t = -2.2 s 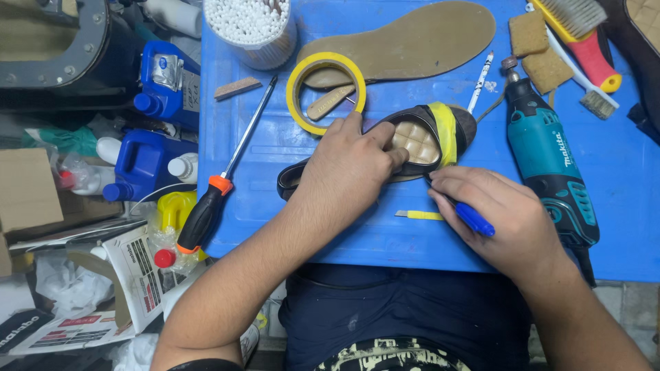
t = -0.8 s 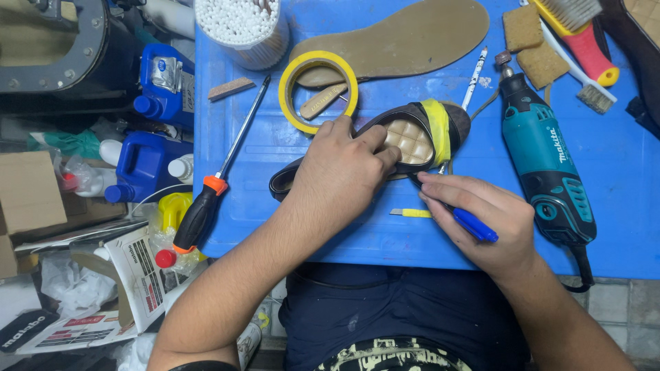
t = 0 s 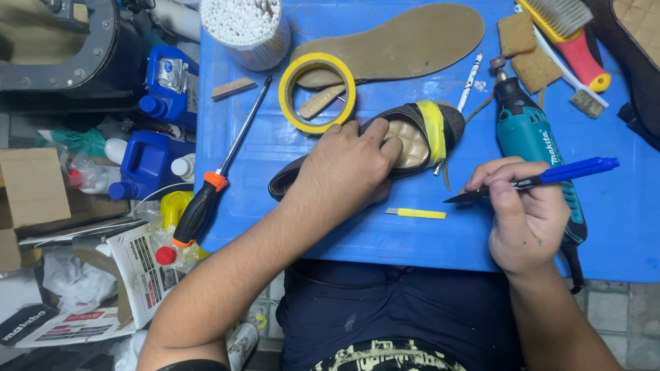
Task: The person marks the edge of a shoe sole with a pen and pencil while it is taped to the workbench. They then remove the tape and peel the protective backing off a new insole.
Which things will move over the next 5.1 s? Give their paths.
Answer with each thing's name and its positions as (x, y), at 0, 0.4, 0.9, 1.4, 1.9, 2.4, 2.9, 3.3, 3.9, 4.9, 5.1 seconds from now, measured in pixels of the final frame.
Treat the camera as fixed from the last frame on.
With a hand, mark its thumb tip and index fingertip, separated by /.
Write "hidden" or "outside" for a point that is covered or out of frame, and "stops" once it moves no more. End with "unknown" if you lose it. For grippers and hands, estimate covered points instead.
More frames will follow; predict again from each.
dark brown flat shoe with yellow-taped sole: (373, 150) (396, 154) (406, 182) (398, 186) (395, 183) (383, 177) (352, 191) (339, 189) stops
black marker pen with blue cap: (534, 181) (491, 154) (528, 174) (511, 176) (505, 174) (479, 185) (566, 167) (533, 168) (500, 174) (484, 175) (481, 178)
left hand: (374, 175)/(379, 151) (395, 178)/(397, 141) (409, 202)/(411, 184) (402, 205)/(406, 189) (400, 206)/(405, 190) (419, 221)/(396, 160) (386, 196)/(433, 145) (413, 204)/(425, 147) (413, 206)/(428, 149) (420, 207)/(430, 155) (421, 206)/(430, 156)
right hand: (498, 184)/(495, 182) (445, 179)/(466, 179) (450, 198)/(487, 193) (441, 204)/(482, 200) (450, 211)/(480, 201) (420, 214)/(453, 210) (532, 172)/(525, 169) (480, 190)/(497, 167) (448, 195)/(462, 173) stops

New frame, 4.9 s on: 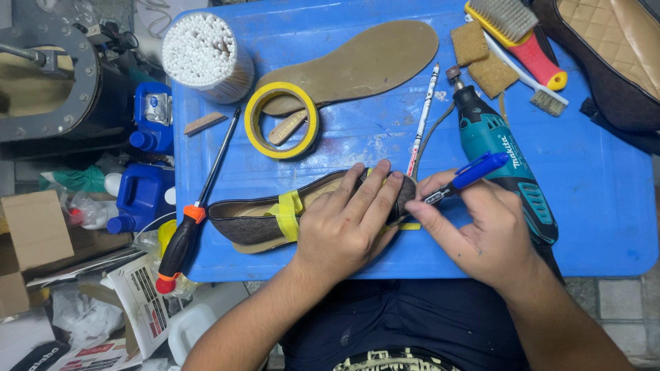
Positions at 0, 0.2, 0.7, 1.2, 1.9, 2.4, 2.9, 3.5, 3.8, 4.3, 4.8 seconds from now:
dark brown flat shoe with yellow-taped sole: (313, 209) (314, 210) (313, 210) (327, 204) (330, 200) (331, 201) (328, 206) stops
black marker pen with blue cap: (452, 188) (449, 190) (438, 195) (461, 172) (477, 170) (463, 178) (382, 231) (354, 225) (366, 222) (355, 221) (344, 231)
left hand: (397, 221)/(398, 172) (398, 220)/(398, 172) (399, 215)/(397, 171) (392, 237)/(398, 174) (394, 238)/(364, 199) (312, 226)/(303, 177) (323, 227)/(307, 186) (324, 228)/(308, 190) stops
right hand: (415, 207)/(427, 189) (418, 205)/(430, 187) (408, 216)/(421, 193) (438, 205)/(429, 203) (427, 193)/(420, 186) (405, 196)/(400, 187) (350, 247)/(344, 230) (334, 242)/(324, 231) (347, 246)/(345, 232) (335, 242)/(348, 231) (314, 245)/(331, 233)

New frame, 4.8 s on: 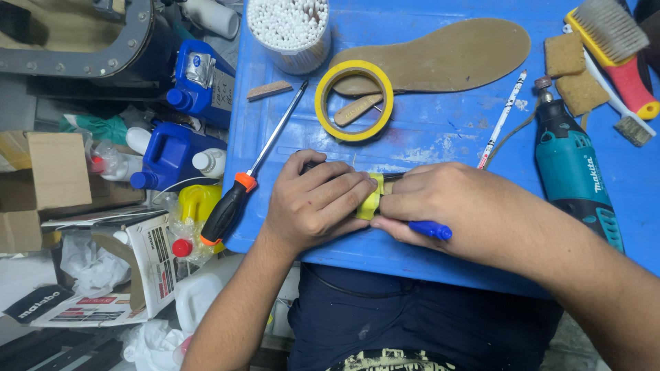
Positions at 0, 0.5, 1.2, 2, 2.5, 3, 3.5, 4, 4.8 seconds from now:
dark brown flat shoe with yellow-taped sole: (384, 196) (381, 197) (382, 197) (372, 196) (368, 198) (369, 197) (401, 204) (405, 203) (387, 191)
black marker pen with blue cap: (412, 225) (404, 229) (422, 224) (398, 212) (369, 216) (360, 219) (575, 238) (556, 231) (562, 232)
left hand: (377, 214)/(371, 182) (378, 217)/(371, 183) (379, 214)/(371, 182) (384, 217)/(366, 165) (383, 222)/(356, 143) (382, 215)/(353, 135) (374, 229)/(397, 173) (424, 262)/(429, 217) (460, 197)/(451, 145)
right hand: (380, 235)/(395, 225) (379, 237)/(402, 226) (387, 240)/(387, 224) (369, 228)/(373, 207) (353, 231)/(365, 211) (344, 234)/(353, 216) (524, 237)/(538, 222) (487, 235)/(541, 216) (540, 214)/(523, 188)

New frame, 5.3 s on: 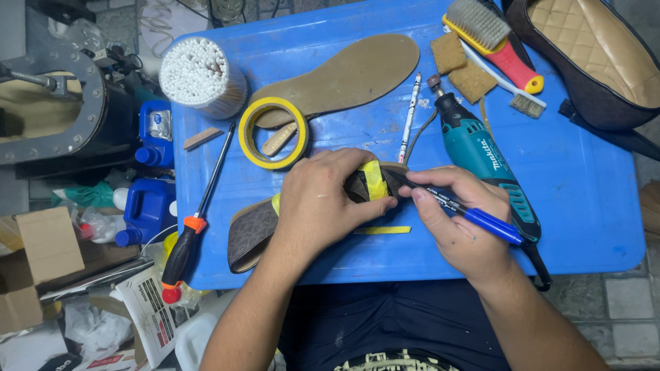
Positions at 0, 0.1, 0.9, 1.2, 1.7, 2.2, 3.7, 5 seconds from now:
dark brown flat shoe with yellow-taped sole: (318, 206) (319, 206) (319, 204) (317, 203) (311, 209) (298, 217) (292, 213) (296, 211)
black marker pen with blue cap: (456, 207) (453, 203) (455, 204) (444, 207) (491, 213) (535, 175) (525, 173) (525, 173)
white patterned pencil: (409, 118) (409, 118) (409, 118) (409, 118) (409, 118) (409, 118) (452, 222) (447, 219)
left hand: (392, 208)/(371, 167) (393, 206)/(372, 164) (391, 206)/(372, 165) (390, 204)/(372, 163) (384, 213)/(365, 168) (371, 225)/(354, 176) (368, 221)/(353, 178) (370, 218)/(356, 174)
right hand: (416, 189)/(415, 176) (413, 188)/(412, 175) (415, 190)/(416, 174) (407, 193)/(406, 179) (450, 196)/(454, 171) (557, 177)/(517, 155) (422, 204)/(399, 184) (391, 202)/(390, 190)

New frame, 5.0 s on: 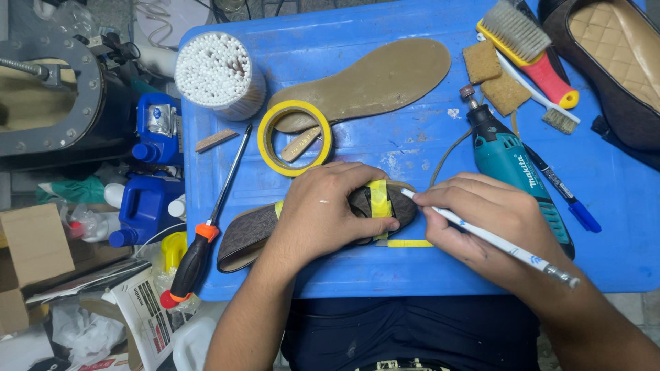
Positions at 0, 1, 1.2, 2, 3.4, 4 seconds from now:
white patterned pencil: (487, 236) (500, 236) (483, 232) (507, 240) (478, 178) (492, 216)
left hand: (396, 229)/(380, 180) (396, 221)/(385, 178) (399, 222)/(392, 181) (399, 223)/(393, 183) (397, 241)/(394, 200) (398, 239)/(395, 200)
right hand: (423, 214)/(423, 202) (432, 209)/(432, 194) (424, 209)/(424, 194) (441, 214)/(439, 204) (434, 194)/(424, 189) (439, 211)/(428, 207)

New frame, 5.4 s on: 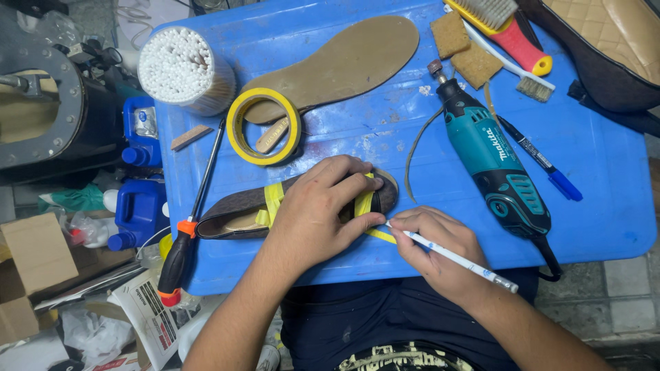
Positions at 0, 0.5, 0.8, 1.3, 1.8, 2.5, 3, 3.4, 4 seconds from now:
dark brown flat shoe with yellow-taped sole: (297, 205) (297, 206) (297, 205) (297, 207) (299, 207) (298, 207) (296, 212) (318, 250) (321, 237)
white patterned pencil: (451, 256) (466, 243) (463, 235) (447, 180) (413, 128) (444, 168) (502, 201) (462, 258) (477, 264)
left hand: (383, 222)/(373, 185) (384, 224)/(372, 185) (382, 222)/(372, 184) (383, 225)/(371, 187) (383, 224)/(361, 177) (382, 226)/(358, 181) (370, 244)/(355, 155) (394, 271)/(368, 184) (387, 287)/(372, 188)
right hand: (395, 234)/(400, 227) (407, 221)/(411, 216) (406, 220)/(410, 215) (399, 179)/(403, 177) (380, 155)/(386, 155) (399, 176)/(401, 179) (438, 199)/(433, 195) (407, 258)/(437, 230) (411, 253)/(451, 234)

